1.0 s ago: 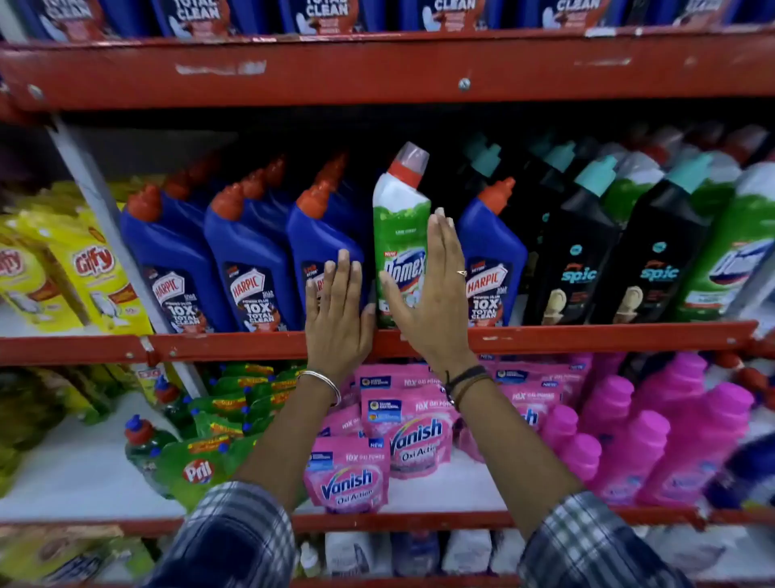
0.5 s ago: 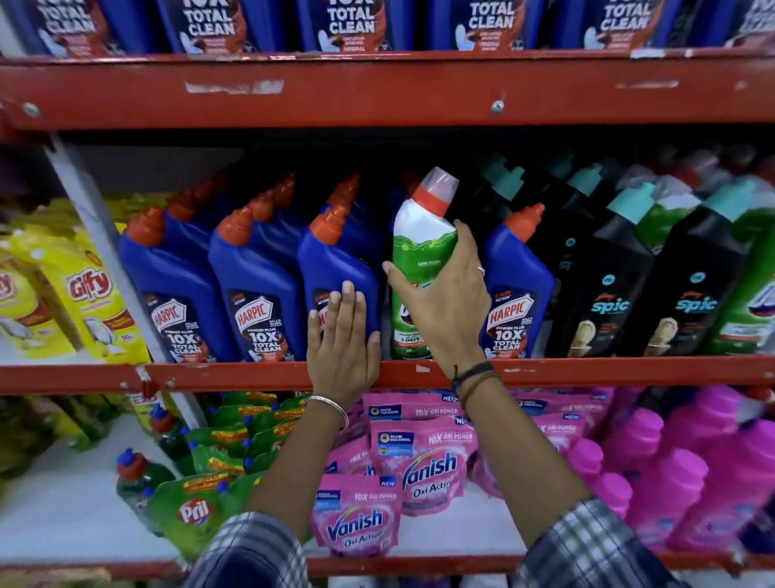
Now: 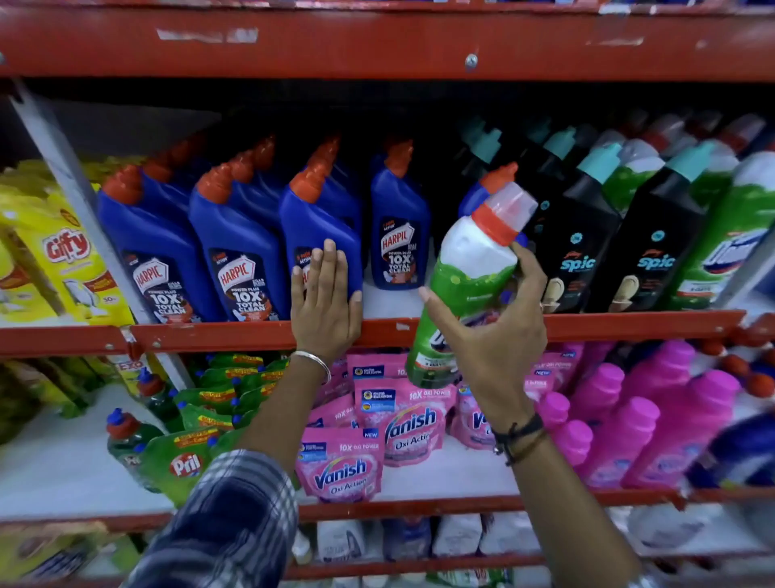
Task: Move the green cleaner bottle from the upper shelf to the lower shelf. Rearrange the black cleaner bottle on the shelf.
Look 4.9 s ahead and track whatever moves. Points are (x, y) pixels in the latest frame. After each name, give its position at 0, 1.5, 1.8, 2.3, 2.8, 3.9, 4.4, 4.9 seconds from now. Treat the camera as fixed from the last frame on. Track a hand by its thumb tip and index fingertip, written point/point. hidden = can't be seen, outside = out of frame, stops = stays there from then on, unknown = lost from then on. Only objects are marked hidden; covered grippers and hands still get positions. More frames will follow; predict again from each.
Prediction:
green Domex cleaner bottle: (470, 282) (450, 440) stops
blue Harpic cleaner bottle: (482, 212) (482, 212) (490, 242) (420, 228) (396, 238) (409, 247) stops
black Spic cleaner bottle: (655, 235) (655, 235) (655, 235) (655, 235) (655, 235) (653, 232) (679, 257) (551, 214)
right hand: (427, 288)/(510, 247) (449, 340)/(507, 323) (441, 282)/(521, 262) (387, 268)/(465, 244) (370, 277)/(445, 255) (604, 260)/(691, 248) (613, 268)/(715, 264) (490, 251)/(574, 226)

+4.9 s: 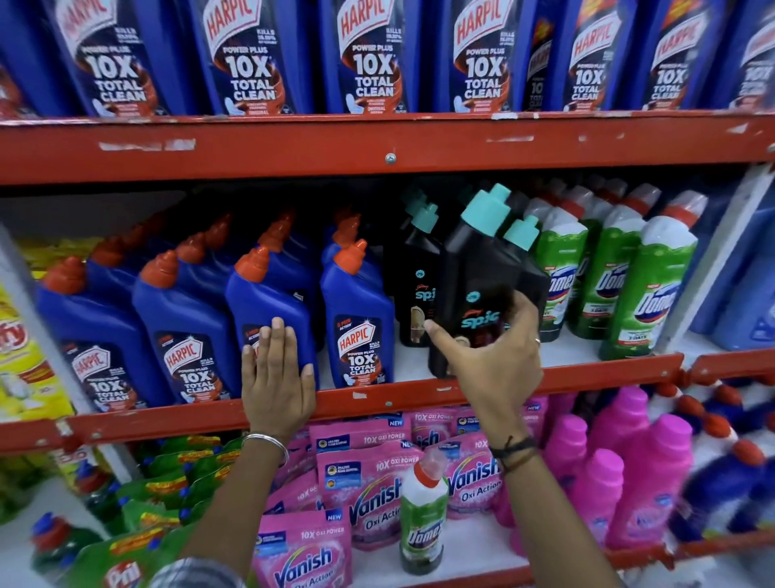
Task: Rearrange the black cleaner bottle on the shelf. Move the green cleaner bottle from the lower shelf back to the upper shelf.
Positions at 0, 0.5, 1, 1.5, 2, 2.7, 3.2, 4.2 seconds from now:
green Domex cleaner bottle: (424, 512) (424, 512) (424, 512) (423, 506) (431, 496) (600, 314) (609, 270) (611, 277)
black Spic cleaner bottle: (481, 285) (436, 301) stops
left hand: (304, 358)/(281, 321) (304, 360)/(282, 323) (305, 360)/(283, 324) (305, 359)/(282, 323) (303, 358)/(279, 325) (304, 359)/(280, 324) (305, 358)/(280, 321) (313, 323)/(298, 292)
right hand: (430, 320)/(506, 293) (400, 330)/(475, 302) (410, 347)/(477, 323) (393, 519)/(446, 480) (403, 517)/(440, 490) (553, 334)/(621, 312) (571, 286)/(637, 268) (529, 266)/(552, 247)

